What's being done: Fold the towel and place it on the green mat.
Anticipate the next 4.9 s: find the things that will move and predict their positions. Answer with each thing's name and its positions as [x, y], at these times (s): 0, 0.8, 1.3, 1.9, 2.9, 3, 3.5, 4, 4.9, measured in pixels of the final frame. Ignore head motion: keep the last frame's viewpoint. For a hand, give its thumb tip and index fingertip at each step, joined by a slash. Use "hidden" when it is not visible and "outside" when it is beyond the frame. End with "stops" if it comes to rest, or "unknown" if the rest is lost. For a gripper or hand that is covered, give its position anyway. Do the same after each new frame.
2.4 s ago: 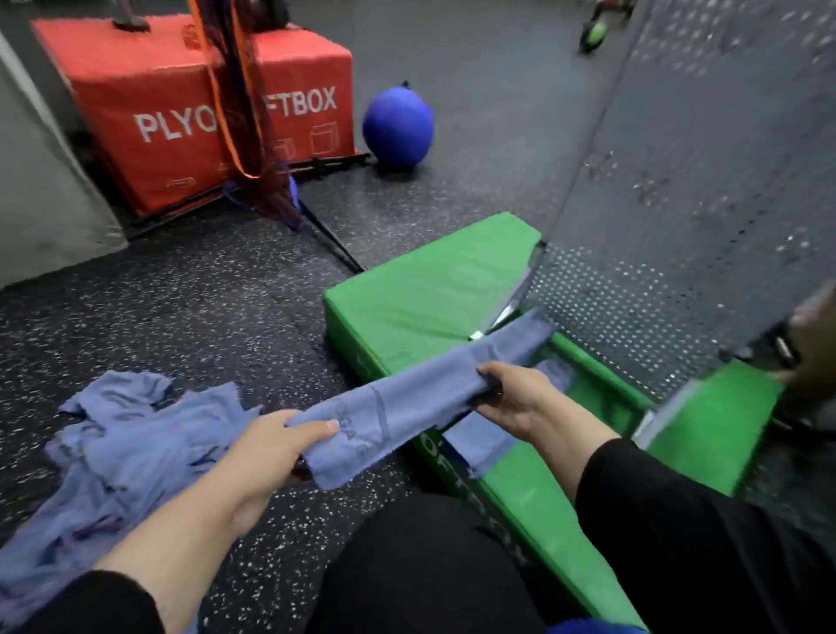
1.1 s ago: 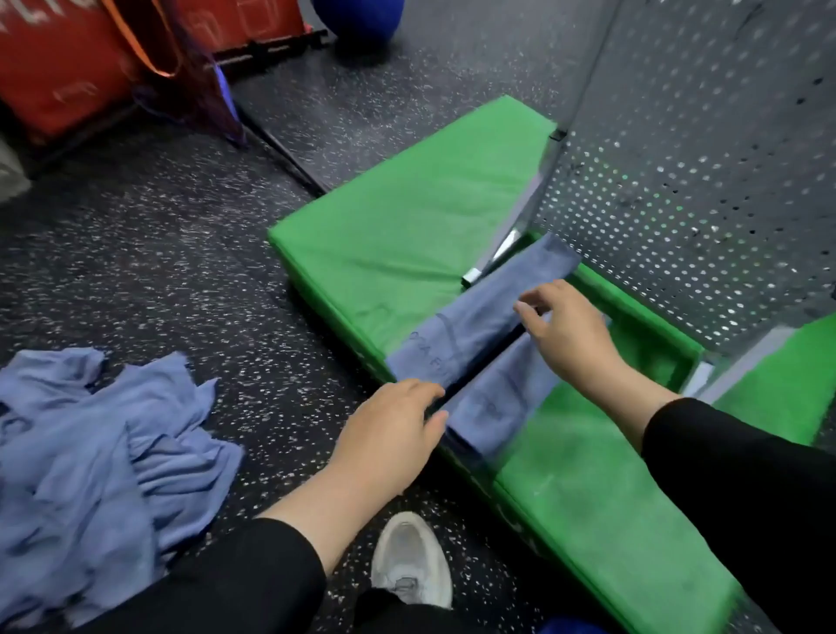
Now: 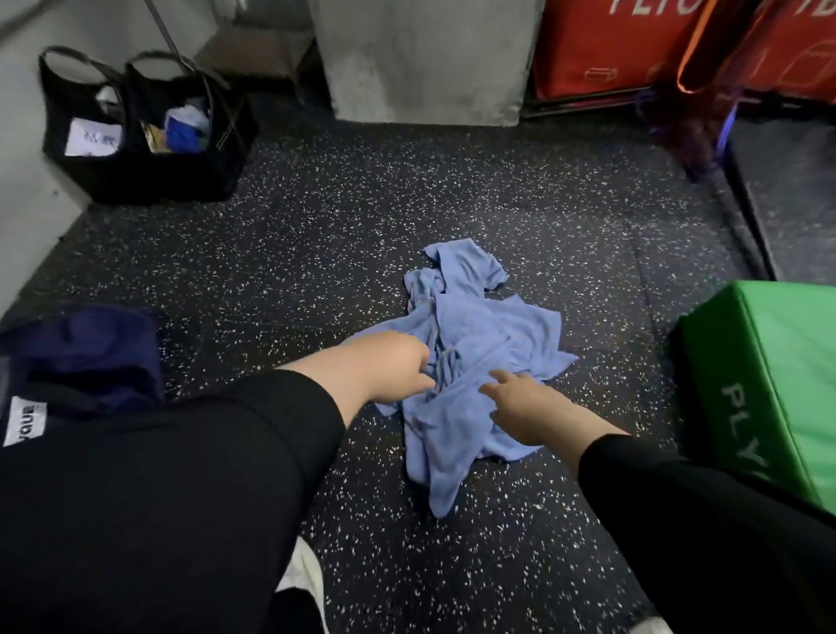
blue towel: [457, 399] [456, 365] [613, 413] [535, 480] [515, 422] [531, 427] [487, 318] [489, 369] [490, 354]
left hand: [428, 375]/[416, 367] [433, 357]/[424, 341] [539, 295]/[546, 259] [499, 197]/[425, 298] [517, 202]/[519, 190] [562, 252]/[565, 244] [438, 154]/[451, 150] [436, 187]/[440, 198] [419, 223]/[406, 235]
right hand: [498, 408]/[484, 387] [474, 338]/[465, 316] [572, 285]/[551, 259] [579, 311]/[636, 356] [534, 260]/[523, 278] [537, 255]/[515, 267] [544, 271]/[559, 281] [553, 288]/[581, 307] [576, 247]/[570, 282]

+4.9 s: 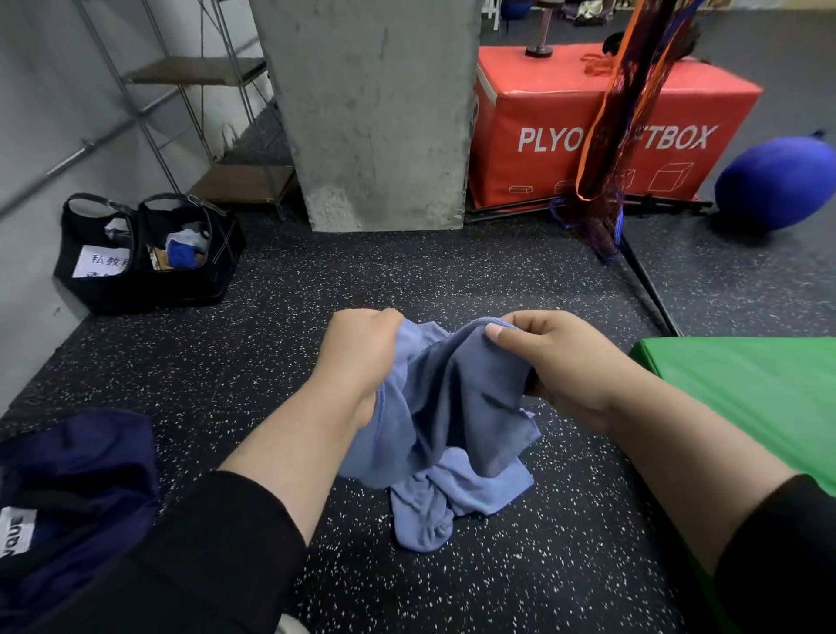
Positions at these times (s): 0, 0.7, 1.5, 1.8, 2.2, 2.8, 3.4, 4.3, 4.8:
blue towel: [444, 399] [470, 421] [493, 426] [476, 442] [480, 420] [466, 441] [464, 410] [475, 360] [401, 465]
left hand: [393, 322]/[387, 330] [469, 337]/[449, 380] [485, 392]/[489, 366] [443, 399]/[442, 399] [375, 402]/[379, 409] [325, 404]/[355, 404] [339, 332]/[326, 361] [359, 288]/[367, 296] [477, 349]/[454, 357]
right hand: [484, 331]/[484, 351] [478, 350]/[465, 352] [510, 352]/[485, 364] [562, 332]/[534, 346] [576, 346]/[550, 357] [600, 359]/[566, 362] [608, 346]/[592, 351] [620, 316]/[604, 318] [448, 378]/[463, 371]

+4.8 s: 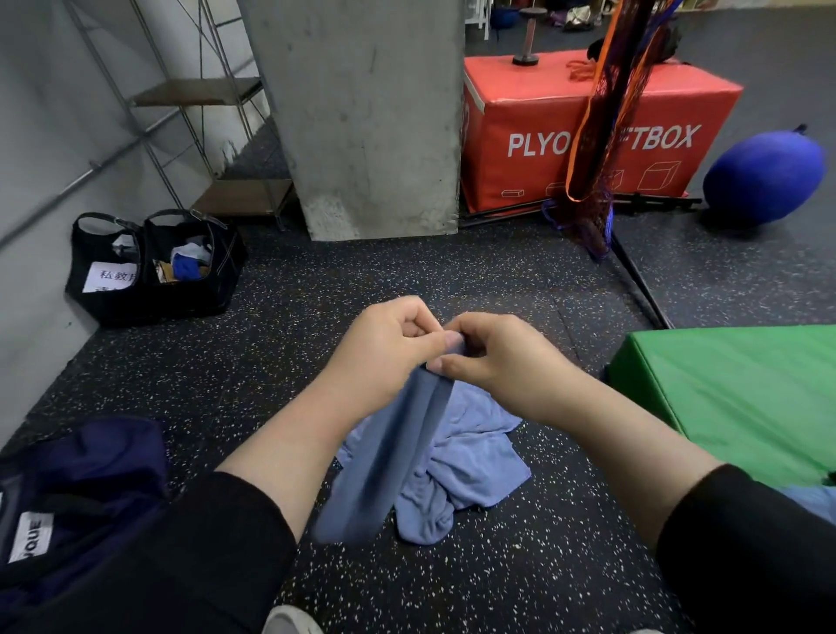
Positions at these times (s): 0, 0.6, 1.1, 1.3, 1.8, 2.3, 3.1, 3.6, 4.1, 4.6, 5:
blue towel: [389, 444] [456, 392] [446, 389] [439, 373] [441, 410] [457, 411] [460, 404] [443, 383] [440, 370] [467, 396] [454, 392]
left hand: [456, 338]/[436, 345] [414, 413]/[390, 414] [333, 354]/[327, 375] [325, 317]/[328, 342] [390, 333]/[383, 362] [446, 338]/[437, 364] [452, 380]/[431, 367] [441, 358]/[398, 359] [412, 320]/[379, 335] [431, 345]/[428, 366] [432, 345]/[410, 362]
right hand: [431, 365]/[444, 358] [502, 299]/[505, 308] [555, 317]/[556, 327] [557, 302]/[557, 322] [500, 325]/[491, 339] [457, 328]/[458, 366] [483, 343]/[460, 347] [491, 328]/[466, 329] [494, 308]/[471, 302] [483, 327]/[466, 328] [463, 337]/[449, 340]

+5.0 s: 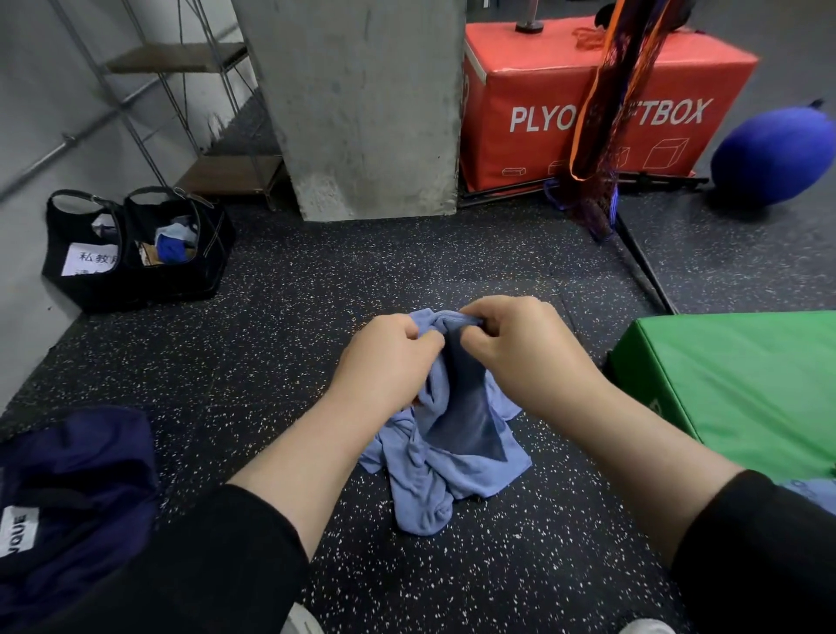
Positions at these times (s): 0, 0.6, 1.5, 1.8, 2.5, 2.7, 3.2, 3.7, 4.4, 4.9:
blue towel: [460, 390] [436, 389] [478, 378] [494, 392] [492, 376] [490, 379] [475, 379] [553, 366] outside outside
left hand: [435, 338]/[412, 356] [401, 337]/[422, 327] [493, 399]/[480, 361] [490, 428]/[480, 409] [457, 416]/[449, 405] [426, 432]/[421, 426] [389, 435]/[389, 422] [438, 373]/[442, 364] outside outside
right hand: [470, 330]/[455, 332] [435, 371]/[431, 345] [494, 278]/[500, 266] [532, 274]/[532, 271] [575, 262]/[573, 258] [568, 284]/[565, 283] [565, 310]/[558, 306] [650, 322]/[643, 316] outside outside

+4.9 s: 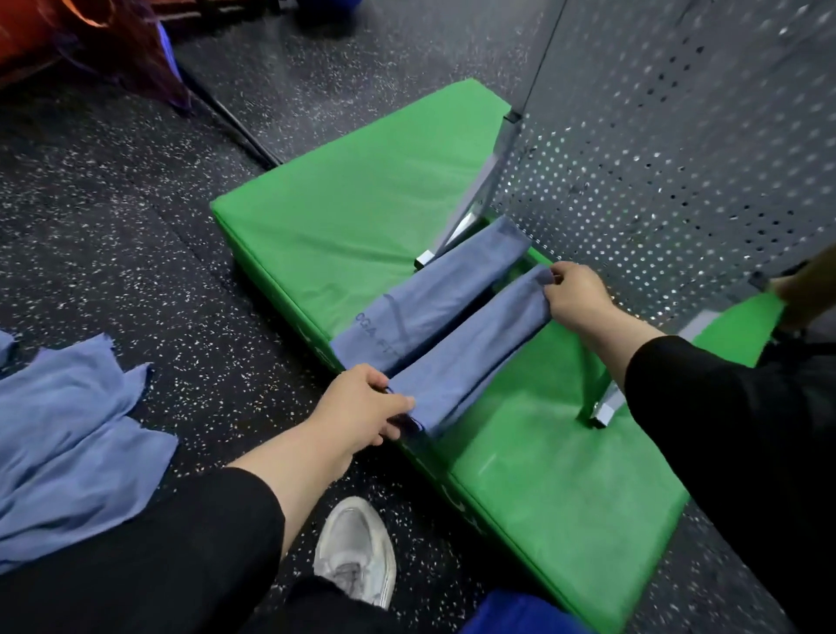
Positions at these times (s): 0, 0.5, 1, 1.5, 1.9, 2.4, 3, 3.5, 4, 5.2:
blue towel: [473, 349] [461, 360] [354, 460] hidden hidden hidden hidden hidden hidden hidden
left hand: [413, 400]/[389, 388] [432, 418]/[422, 409] outside outside outside outside outside unknown
right hand: [547, 291]/[540, 284] [498, 297]/[511, 287] [35, 370]/[71, 359] outside outside outside outside unknown

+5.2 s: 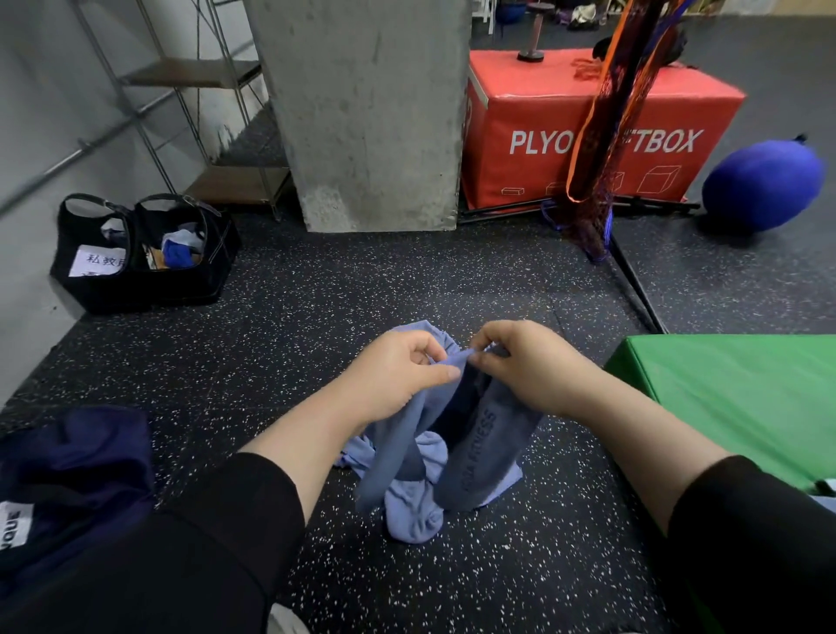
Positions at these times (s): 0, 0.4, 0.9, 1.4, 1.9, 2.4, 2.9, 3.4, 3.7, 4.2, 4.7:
blue towel: [457, 418] [448, 421] [464, 425] [444, 425] [450, 390] [438, 413] [434, 391] [457, 406] [462, 400] [478, 438] [452, 385]
left hand: [456, 371]/[437, 376] [456, 378]/[413, 385] [420, 372]/[400, 387] [450, 369]/[421, 376] [411, 302]/[394, 342] [452, 322]/[443, 346] [446, 318]/[433, 352] [478, 344]/[475, 354] [450, 326]/[449, 336] [469, 394]/[439, 389] [355, 371]/[367, 383]
right hand: [467, 355]/[475, 361] [469, 374]/[445, 328] [491, 342]/[489, 341] [452, 368]/[467, 375] [472, 358]/[477, 357] [472, 327]/[470, 338] [459, 327]/[469, 338] [470, 322]/[458, 332] [496, 348]/[474, 353] [530, 334]/[506, 337] [533, 327]/[510, 334]

